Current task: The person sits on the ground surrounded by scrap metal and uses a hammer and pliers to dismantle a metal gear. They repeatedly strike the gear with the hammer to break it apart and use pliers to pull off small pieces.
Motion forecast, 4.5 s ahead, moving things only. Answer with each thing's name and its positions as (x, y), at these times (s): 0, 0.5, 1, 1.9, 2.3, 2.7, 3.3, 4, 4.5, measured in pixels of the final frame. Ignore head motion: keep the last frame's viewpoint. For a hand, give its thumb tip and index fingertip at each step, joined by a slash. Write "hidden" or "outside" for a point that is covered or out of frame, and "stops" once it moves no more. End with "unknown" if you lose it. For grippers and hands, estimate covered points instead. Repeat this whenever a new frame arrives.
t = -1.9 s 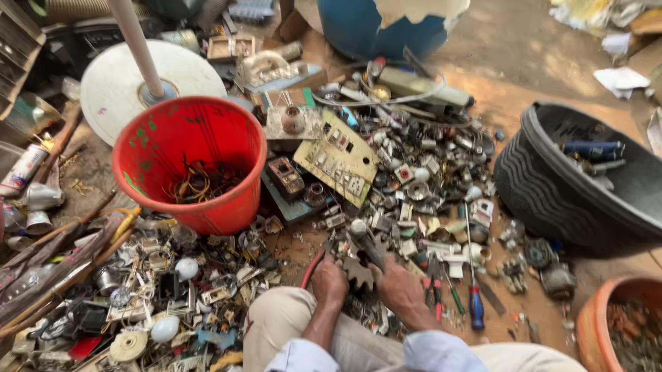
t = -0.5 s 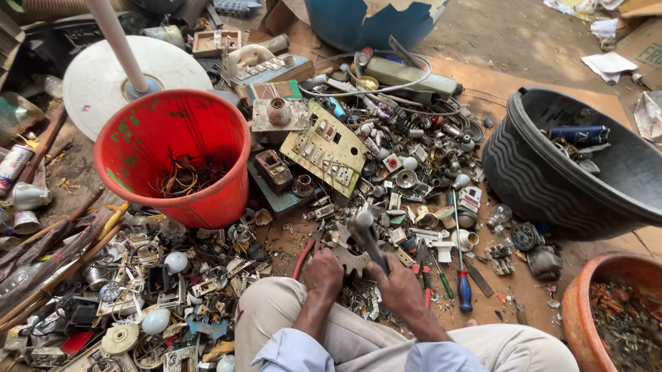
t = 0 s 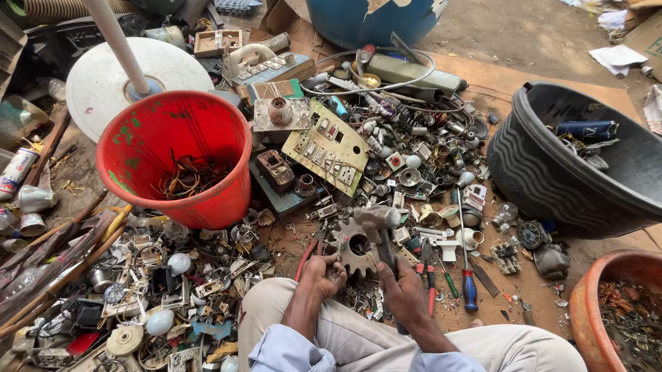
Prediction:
metal hammer: (383, 238) (375, 233) (380, 238) (368, 248) (357, 248) (361, 252) (363, 253) (369, 242) (375, 261)
small component with copper coil: (335, 268) (334, 264) (336, 273) (325, 257) hidden hidden hidden (332, 242) (332, 247)
left hand: (335, 255)/(336, 258) (335, 255)/(335, 259) (336, 254)/(336, 259) (322, 249)/(321, 254) (311, 237)/(317, 244) (321, 242)/(329, 251) (324, 243)/(326, 252) (325, 242)/(332, 253) (322, 237)/(326, 241)
right hand: (379, 264)/(382, 267) (376, 260)/(383, 249) (379, 262)/(384, 259) (369, 270)/(371, 273) (362, 269)/(369, 269) (362, 272)/(372, 267) (363, 268)/(375, 263) (369, 265)/(373, 267) (372, 273)/(374, 283)

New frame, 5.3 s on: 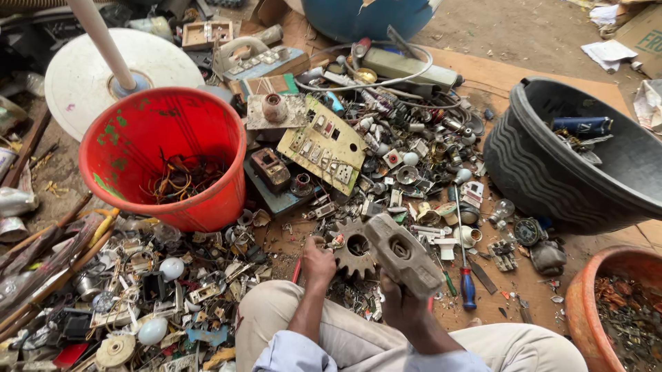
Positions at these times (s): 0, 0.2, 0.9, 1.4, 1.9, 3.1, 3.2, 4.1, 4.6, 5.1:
metal hammer: (402, 263) (359, 244) (360, 243) (363, 245) (359, 248) (427, 259) (356, 255) (379, 264) stops
small component with copper coil: (333, 241) (332, 242) (332, 245) (330, 243) (330, 244) (332, 239) (327, 243) (372, 279) (368, 302) (389, 304)
left hand: (325, 254)/(322, 241) (328, 251)/(315, 238) (327, 256)/(315, 244) (327, 259)/(317, 243) (324, 256)/(317, 244) (326, 256)/(318, 244) (330, 255)/(318, 247) (362, 288)/(364, 282) (358, 294)/(365, 295) (389, 324)/(387, 310)
right hand: (380, 273)/(380, 268) (364, 262)/(374, 259) (369, 274)/(375, 261) (364, 261)/(371, 261) (362, 257)/(369, 258) (390, 261)/(383, 264) (364, 265)/(368, 260) (376, 277)/(370, 273) (382, 299)/(375, 297) (388, 293)/(382, 292)

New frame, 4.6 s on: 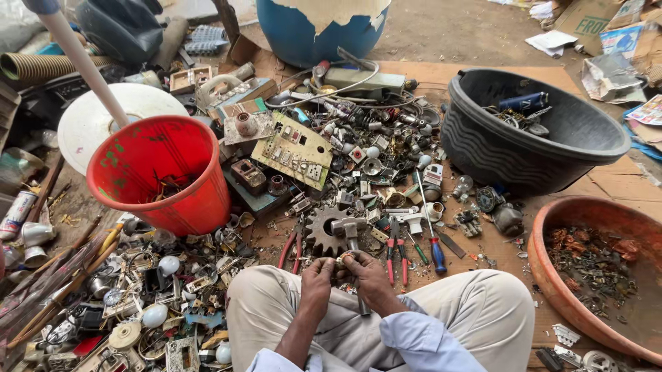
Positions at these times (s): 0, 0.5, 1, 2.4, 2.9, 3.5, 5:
small component with copper coil: (339, 263) (354, 260) (339, 258) (352, 253) (353, 252) (356, 251) (350, 252)
left hand: (331, 259)/(338, 260) (353, 272)/(350, 261) (313, 252)/(318, 250) (351, 258)/(351, 252) (349, 259)/(347, 249) (348, 261)/(347, 251) (346, 262)/(344, 257)
right hand: (349, 257)/(344, 258) (355, 254)/(352, 254) (354, 253)/(348, 253) (357, 248)/(356, 246) (352, 255)/(353, 247) (352, 252)/(356, 248) (346, 257)/(347, 250)

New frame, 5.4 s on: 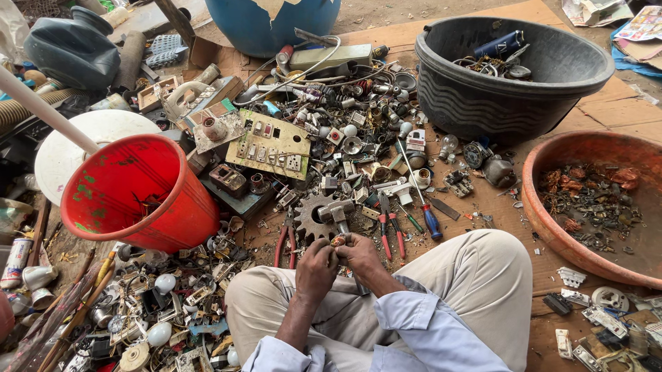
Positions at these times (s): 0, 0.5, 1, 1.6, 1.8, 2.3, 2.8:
left hand: (335, 251)/(333, 247) (334, 255)/(330, 248) (333, 252)/(330, 248) (335, 254)/(333, 246) (329, 248)/(328, 240) (329, 250)/(329, 244) (322, 246)/(323, 243)

